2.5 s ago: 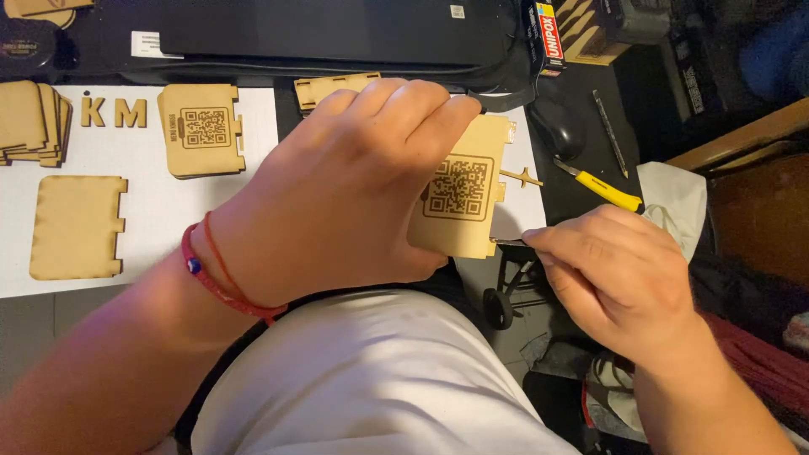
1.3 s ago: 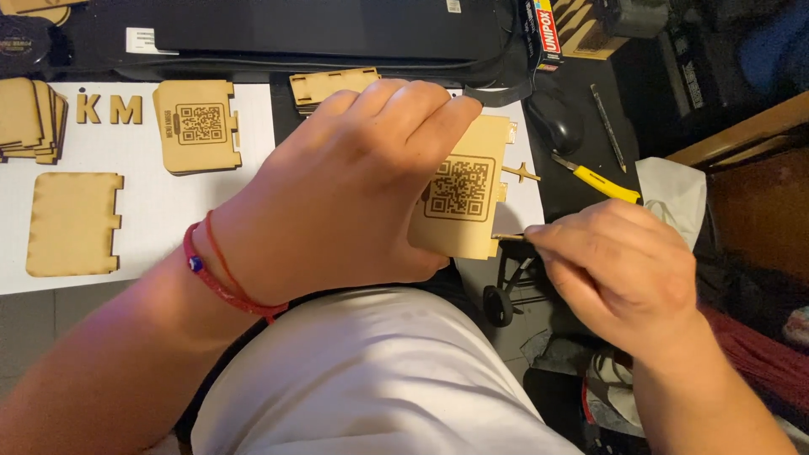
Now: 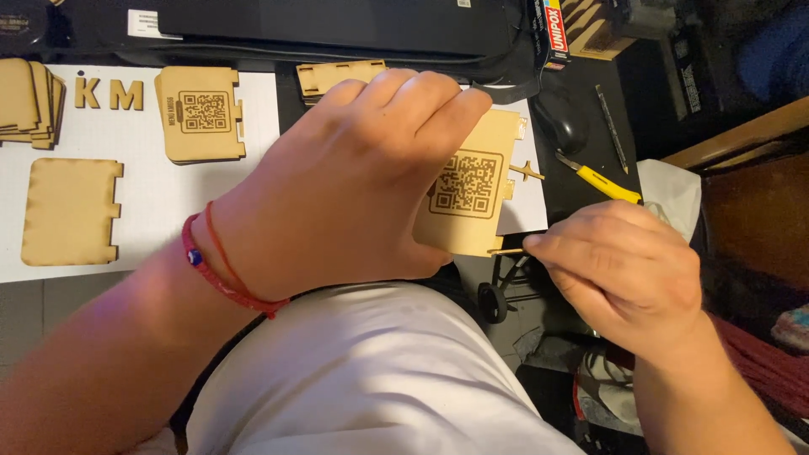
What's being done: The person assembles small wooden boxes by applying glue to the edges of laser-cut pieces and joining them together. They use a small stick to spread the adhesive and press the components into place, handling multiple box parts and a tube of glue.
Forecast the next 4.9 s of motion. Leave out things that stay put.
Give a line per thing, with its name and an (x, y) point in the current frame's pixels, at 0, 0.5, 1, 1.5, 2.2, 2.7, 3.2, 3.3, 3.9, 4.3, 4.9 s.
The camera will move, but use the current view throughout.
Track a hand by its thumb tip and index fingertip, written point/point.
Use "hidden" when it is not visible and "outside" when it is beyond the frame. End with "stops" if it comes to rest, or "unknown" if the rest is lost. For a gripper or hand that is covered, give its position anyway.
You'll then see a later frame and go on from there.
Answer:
tabbed wooden panel with QR code: (468, 182) (469, 186) (466, 227) (380, 217) (349, 137) (503, 95) (503, 106) (504, 105) (505, 104) (500, 86) (491, 101)
small wooden glue applicator stick: (508, 252) (525, 247) (573, 221) (493, 216) (471, 180) (456, 175) (455, 174) (456, 173) (460, 174) (544, 157) (569, 174)
left hand: (429, 231)/(466, 127) (429, 240)/(477, 125) (431, 252)/(503, 217) (332, 203)/(390, 202) (352, 128)/(361, 163) (506, 82)/(498, 112) (504, 91)/(480, 114) (504, 91)/(478, 118) (505, 93)/(482, 121) (505, 72)/(493, 96) (489, 86)/(500, 116)
right hand: (544, 250)/(533, 246) (555, 245)/(547, 241) (589, 228)/(585, 221) (496, 217)/(490, 224) (491, 184)/(485, 181) (473, 184)/(467, 179) (473, 183)/(466, 180) (474, 182)/(466, 179) (479, 181)/(473, 180) (563, 156)/(558, 156) (604, 181)/(591, 180)

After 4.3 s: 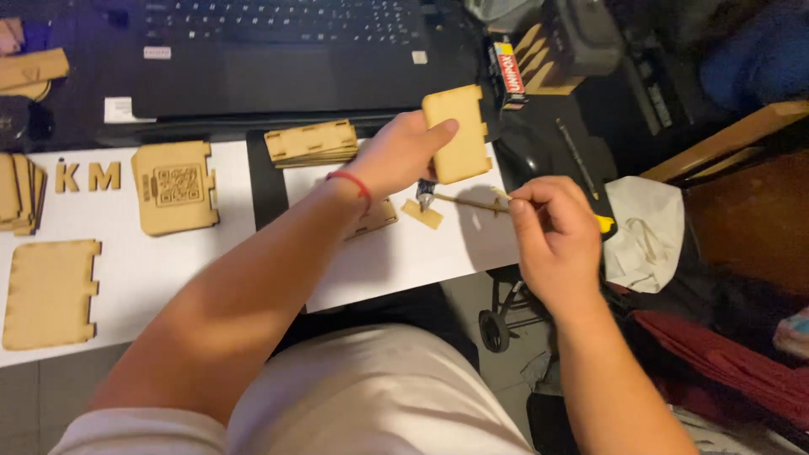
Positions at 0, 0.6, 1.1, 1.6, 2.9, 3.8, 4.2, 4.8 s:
tabbed wooden panel with QR code: (456, 134) (434, 159) (449, 174) (454, 181) (460, 193) (461, 200) (463, 211) (464, 220)
small wooden glue applicator stick: (503, 197) (517, 219) (511, 236) (515, 246) (526, 258) (543, 247) (541, 229) (533, 236)
left hand: (457, 122)/(452, 142) (428, 147)/(447, 170) (442, 160)/(448, 191) (451, 165)/(472, 188) (456, 176)/(478, 198) (459, 183)/(482, 201) (461, 191)/(462, 219) (464, 205)/(430, 234)
right hand: (520, 195)/(515, 196) (549, 225)/(538, 223) (544, 239)/(531, 238) (548, 250)/(535, 245) (562, 260)/(552, 257) (572, 250)/(560, 250) (574, 234)/(566, 233) (566, 242)/(555, 239)

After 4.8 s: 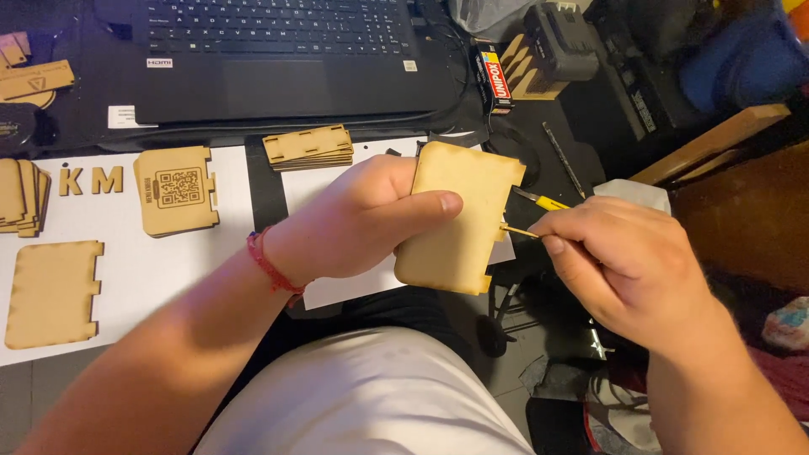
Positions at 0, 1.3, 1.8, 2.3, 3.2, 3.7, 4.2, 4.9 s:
small wooden glue applicator stick: (521, 231) (515, 256) (512, 248) (500, 278) (499, 278) (497, 290) (506, 291) (515, 248)
left hand: (455, 202)/(424, 231) (456, 206)/(434, 239) (458, 209)/(436, 241) (456, 200)/(446, 230) (453, 193)/(475, 213) (456, 198)/(479, 216) (452, 196)/(482, 210) (452, 200)/(454, 227)
right hand: (551, 236)/(542, 234) (544, 261)/(529, 257) (542, 252)/(530, 250) (528, 277)/(517, 274) (529, 278)/(519, 272) (529, 291)/(517, 282) (540, 291)/(528, 285) (537, 250)/(532, 242)

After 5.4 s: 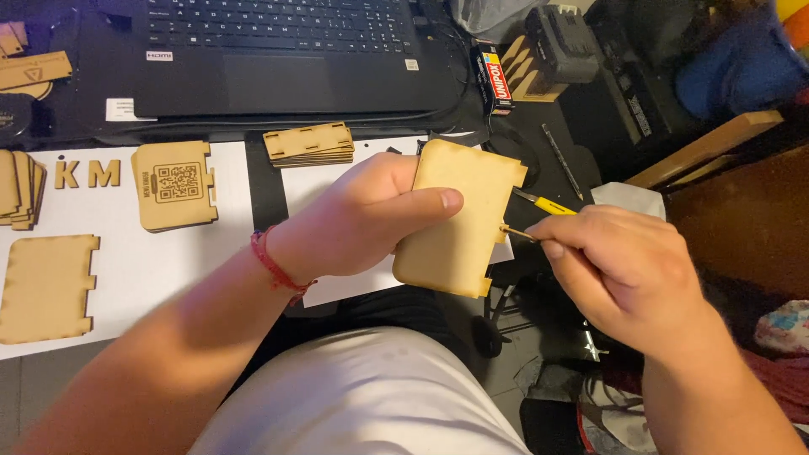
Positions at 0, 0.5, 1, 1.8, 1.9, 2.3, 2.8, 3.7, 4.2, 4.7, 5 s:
tabbed wooden panel with QR code: (456, 219) (459, 223) (414, 183) (447, 148) (448, 148) (449, 149) (451, 150) (408, 167) (415, 227) (424, 236) (425, 240)
small wooden glue applicator stick: (520, 234) (518, 231) (470, 225) (425, 219) (426, 215) (428, 215) (440, 205) (644, 62) (489, 189) (503, 186) (507, 194)
left hand: (458, 198)/(447, 230) (462, 203)/(471, 229) (412, 169)/(428, 185) (445, 133)/(431, 157) (446, 134)/(426, 156) (446, 134)/(430, 159) (448, 135)/(437, 159) (404, 151)/(423, 173) (406, 212)/(408, 242) (417, 218)/(404, 254) (419, 220)/(396, 259)
right hand: (551, 241)/(535, 235) (550, 233)/(538, 229) (752, 68)/(716, 85) (443, 224)/(434, 219) (443, 222)/(434, 217) (445, 222)/(436, 216) (459, 216)/(453, 211) (684, 68)/(675, 58) (523, 194)/(512, 189) (533, 196)/(527, 191) (537, 198)/(527, 194)

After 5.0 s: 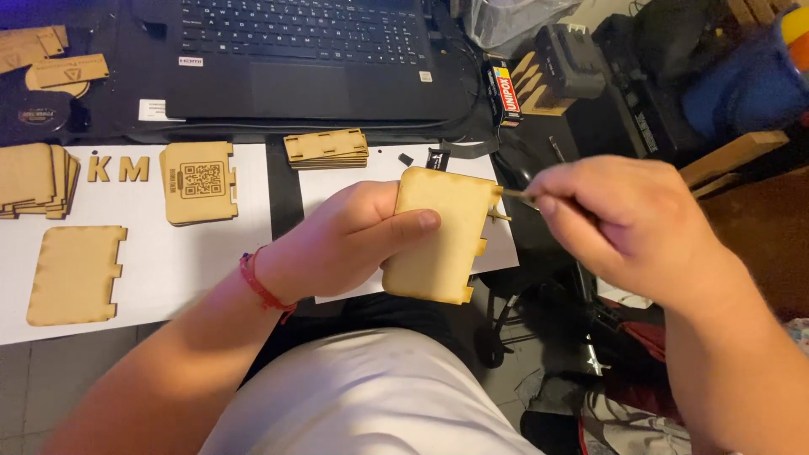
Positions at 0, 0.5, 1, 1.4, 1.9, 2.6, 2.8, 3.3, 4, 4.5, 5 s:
tabbed wooden panel with QR code: (439, 236) (440, 245) (440, 252) (436, 259) (370, 212) (461, 157) (469, 173) (467, 173) (466, 175) (470, 164) (478, 222)
small wooden glue applicator stick: (517, 195) (530, 188) (522, 196) (545, 185) (489, 214) (425, 224) (425, 219) (418, 219) (432, 234) (555, 234) (536, 209)
left hand: (434, 217)/(410, 254) (432, 221)/(452, 246) (434, 228)/(445, 256) (427, 230)/(444, 260) (342, 191)/(370, 197) (454, 129)/(455, 150) (467, 147)/(458, 167) (464, 147)/(463, 166) (464, 149)/(450, 143) (465, 134)/(482, 144) (472, 181)/(501, 191)
right hand: (546, 199)/(536, 196) (568, 190)/(554, 192) (554, 202)/(547, 196) (581, 192)/(569, 192) (510, 216)/(503, 219) (434, 236)/(440, 231) (433, 232)/(440, 240) (428, 234)/(430, 232) (443, 236)/(439, 254) (570, 236)/(558, 259) (557, 220)/(537, 230)

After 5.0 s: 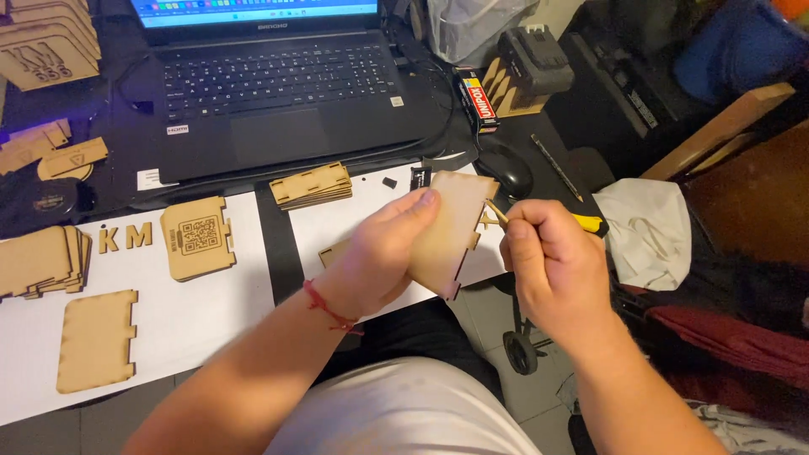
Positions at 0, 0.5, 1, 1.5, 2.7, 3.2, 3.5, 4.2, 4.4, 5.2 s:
tabbed wooden panel with QR code: (449, 234) (461, 256) (465, 265) (466, 268) (477, 271) (472, 273) (470, 276) (471, 257) (464, 257) (436, 162)
small wooden glue applicator stick: (498, 212) (506, 230) (512, 240) (501, 271) (518, 283) (526, 280) (517, 279) (496, 274) (494, 272) (433, 240)
left hand: (433, 196)/(467, 200) (444, 221)/(478, 223) (449, 228)/(479, 229) (449, 231)/(480, 242) (456, 231)/(492, 241) (455, 227)/(490, 243) (455, 232)/(490, 244) (450, 223)/(474, 243) (444, 220)/(473, 237) (417, 140)/(433, 150)
right hand: (519, 221)/(504, 233) (521, 239)/(502, 228) (526, 246)/(510, 240) (521, 268)/(505, 272) (540, 273)/(517, 285) (546, 281)/(531, 275) (539, 279)/(525, 276) (509, 283)/(504, 275) (510, 282)/(504, 275) (448, 246)/(443, 241)

